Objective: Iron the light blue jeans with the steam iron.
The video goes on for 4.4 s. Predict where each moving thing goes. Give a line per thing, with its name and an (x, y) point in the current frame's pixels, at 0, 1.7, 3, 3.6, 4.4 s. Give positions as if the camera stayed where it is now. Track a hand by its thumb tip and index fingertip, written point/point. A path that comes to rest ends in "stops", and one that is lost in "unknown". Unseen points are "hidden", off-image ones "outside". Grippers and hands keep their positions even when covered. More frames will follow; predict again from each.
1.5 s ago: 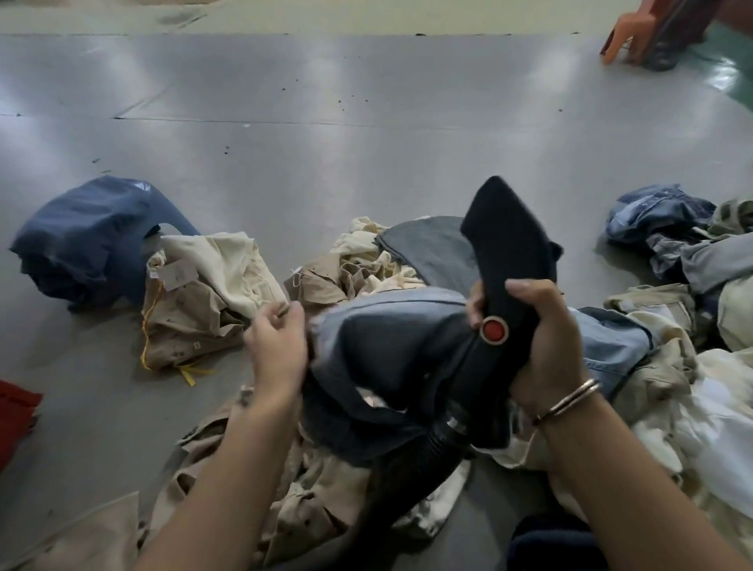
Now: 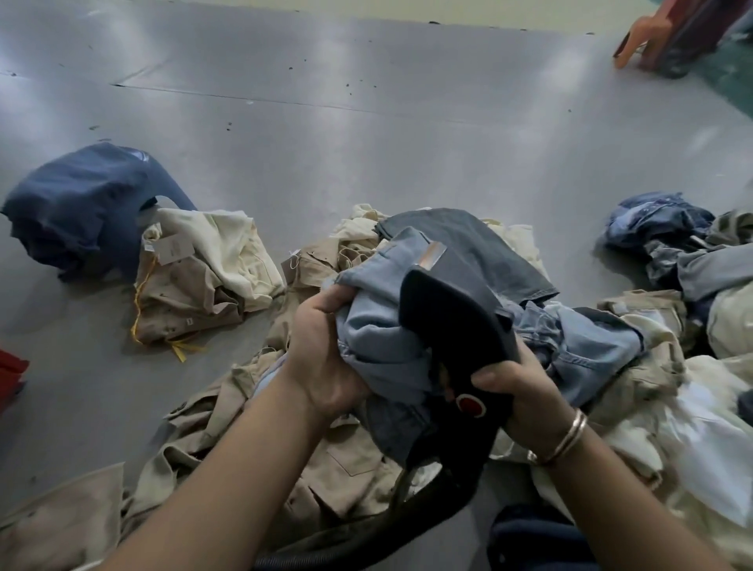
light blue jeans: (382, 336) (370, 360) (348, 345) (406, 357) (401, 391)
black handheld steam iron with hose: (465, 359) (457, 375) (459, 383) (478, 345) (477, 375)
left hand: (392, 293)/(422, 304) (328, 317)/(324, 323) (399, 336)/(399, 335) (403, 334)/(408, 308) (388, 376)/(416, 342)
right hand: (471, 392)/(437, 341) (433, 368)/(440, 360) (434, 383)/(437, 368) (459, 337)/(462, 331) (447, 364)/(456, 367)

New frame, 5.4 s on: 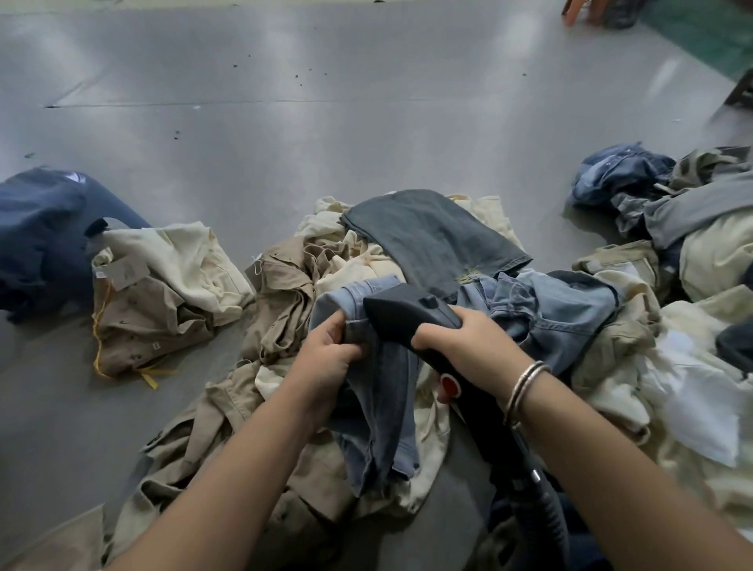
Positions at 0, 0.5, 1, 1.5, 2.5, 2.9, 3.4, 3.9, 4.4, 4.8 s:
light blue jeans: (379, 383) (365, 371) (375, 374) (385, 368) (396, 372) (368, 377) (358, 384) (340, 395) (341, 407) (365, 421)
black handheld steam iron with hose: (441, 347) (440, 367) (449, 362) (443, 314) (473, 279) (475, 305) (440, 313) (487, 272) (434, 328) (460, 286)
left hand: (363, 354)/(382, 311) (351, 340)/(360, 298) (352, 324)/(355, 288) (362, 327)/(361, 285) (395, 384)/(396, 383) (329, 305)/(362, 315) (311, 295)/(365, 300) (281, 319)/(318, 327) (291, 320)/(340, 328) (339, 374)/(367, 367)
right hand: (409, 337)/(418, 341) (411, 361)/(417, 362) (417, 352)/(428, 349) (407, 303)/(418, 293) (463, 273)/(448, 291) (453, 295)/(452, 294) (422, 305)/(423, 290) (471, 264)/(472, 262) (414, 331)/(411, 327) (438, 274)/(443, 271)

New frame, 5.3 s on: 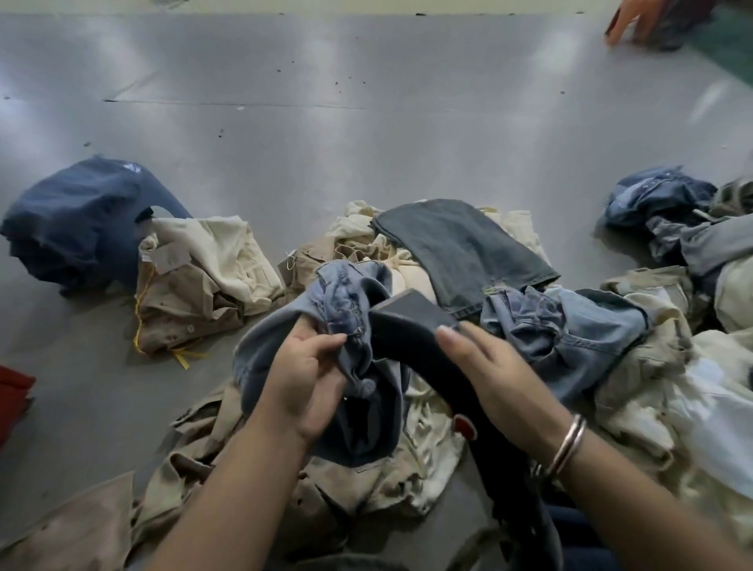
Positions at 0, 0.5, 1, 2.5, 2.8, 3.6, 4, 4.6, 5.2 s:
light blue jeans: (353, 371) (393, 399) (374, 387) (383, 396) (391, 397) (385, 397) (387, 387) (405, 424) (371, 366)
black handheld steam iron with hose: (453, 374) (482, 369) (476, 390) (467, 391) (472, 384) (465, 396) (482, 375) (486, 360) (477, 383)
left hand: (351, 335)/(355, 284) (370, 350)/(382, 301) (376, 351)/(383, 300) (374, 321)/(386, 306) (384, 344)/(379, 312) (385, 353)/(384, 316) (382, 358)/(363, 307) (374, 364)/(402, 359) (402, 389)/(398, 356)
right hand: (437, 331)/(428, 357) (468, 310)/(449, 346) (471, 347)/(451, 373) (459, 346)/(450, 377) (472, 339)/(451, 365) (440, 341)/(443, 373) (450, 315)/(467, 355) (472, 304)/(468, 341) (448, 324)/(442, 355)

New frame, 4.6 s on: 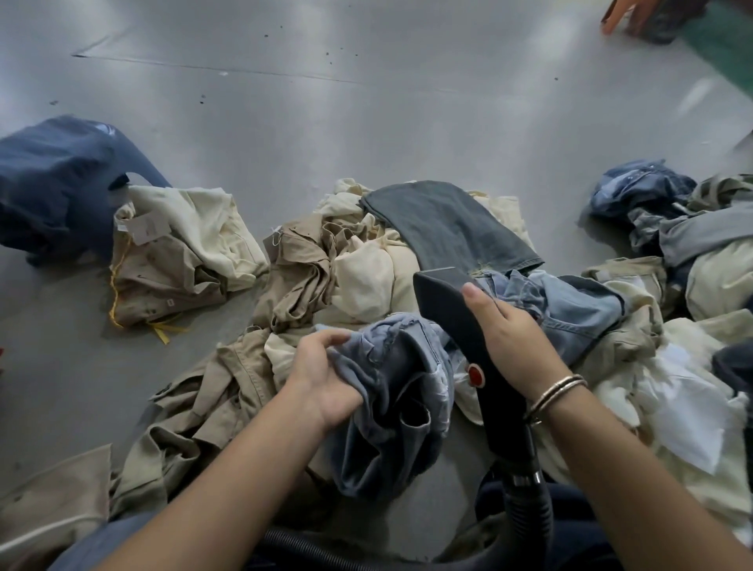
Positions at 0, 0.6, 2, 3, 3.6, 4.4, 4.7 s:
light blue jeans: (391, 398) (358, 341) (396, 355) (346, 384) (370, 380) (375, 373) (367, 371)
black handheld steam iron with hose: (473, 337) (463, 358) (491, 296) (434, 394) (474, 349) (482, 337) (484, 355)
left hand: (361, 339)/(390, 335) (389, 364)/(386, 332) (344, 344)/(344, 316) (323, 294)/(361, 301) (340, 295)/(371, 299) (351, 300)/(386, 303) (352, 308)/(385, 308)
right hand: (462, 281)/(455, 319) (438, 300)/(430, 332) (518, 248)/(459, 281) (405, 351)/(404, 376) (454, 289)/(446, 333) (469, 288)/(455, 319) (472, 305)/(452, 343)

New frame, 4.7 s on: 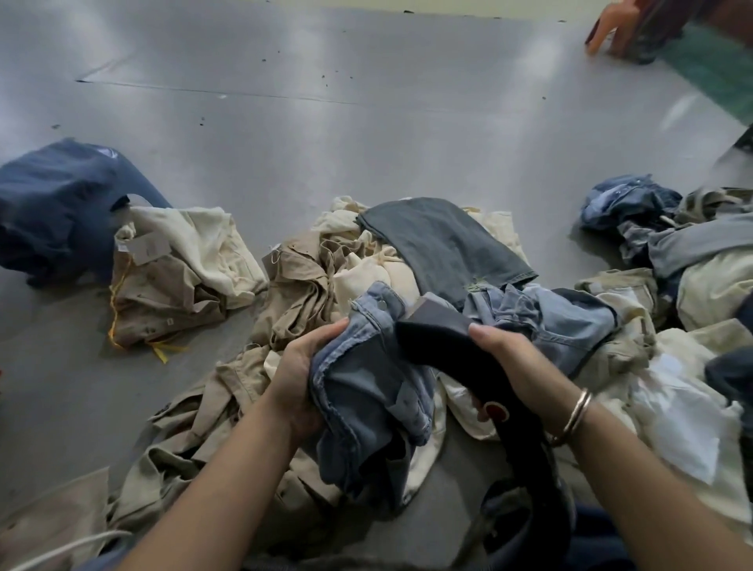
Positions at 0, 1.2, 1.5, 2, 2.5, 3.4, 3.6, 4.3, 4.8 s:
light blue jeans: (367, 389) (384, 413) (382, 413) (387, 414) (392, 380) (383, 402) (371, 397) (367, 416) (357, 419)
black handheld steam iron with hose: (480, 371) (463, 373) (459, 376) (462, 373) (498, 331) (488, 323) (494, 373) (498, 362) (488, 371)
left hand: (352, 327)/(383, 327) (385, 359)/(373, 365) (383, 361)/(371, 365) (384, 362)/(374, 367) (346, 317)/(358, 321) (341, 323)/(354, 327) (332, 314)/(347, 306) (336, 333)/(356, 336) (342, 329)/(353, 337)
right hand: (467, 323)/(449, 359) (437, 316)/(432, 350) (432, 318)/(431, 354) (437, 317)/(435, 358) (493, 274)/(465, 327) (480, 274)/(452, 332) (480, 332)/(463, 395) (484, 313)/(461, 383) (486, 338)/(451, 395)

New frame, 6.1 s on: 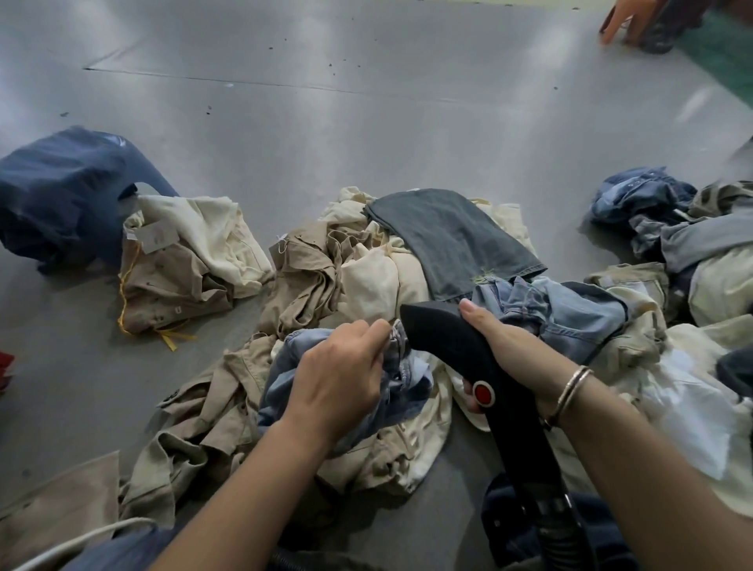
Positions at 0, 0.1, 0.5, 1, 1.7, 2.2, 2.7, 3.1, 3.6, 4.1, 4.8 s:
light blue jeans: (388, 389) (393, 396) (389, 408) (384, 403) (386, 397) (395, 411) (387, 402) (387, 400) (382, 389) (365, 385) (401, 374)
black handheld steam iron with hose: (476, 359) (476, 358) (474, 371) (486, 362) (486, 354) (496, 357) (500, 359) (488, 361) (488, 329) (453, 320) (523, 275)
left hand: (378, 349)/(379, 351) (383, 349)/(381, 348) (383, 356)/(387, 352) (386, 341)/(383, 341) (388, 340)/(383, 348) (400, 345)/(397, 354) (387, 338)/(382, 347) (389, 342)/(383, 349) (366, 310)/(366, 325) (338, 263)/(363, 256) (372, 335)/(384, 345)
right hand: (452, 301)/(450, 364) (454, 300)/(450, 365) (447, 306)/(447, 347) (457, 303)/(452, 362) (459, 300)/(460, 355) (463, 303)/(466, 370) (462, 307)/(463, 371) (454, 310)/(459, 371) (479, 280)/(461, 313) (459, 276)/(424, 320) (566, 220)/(489, 259)

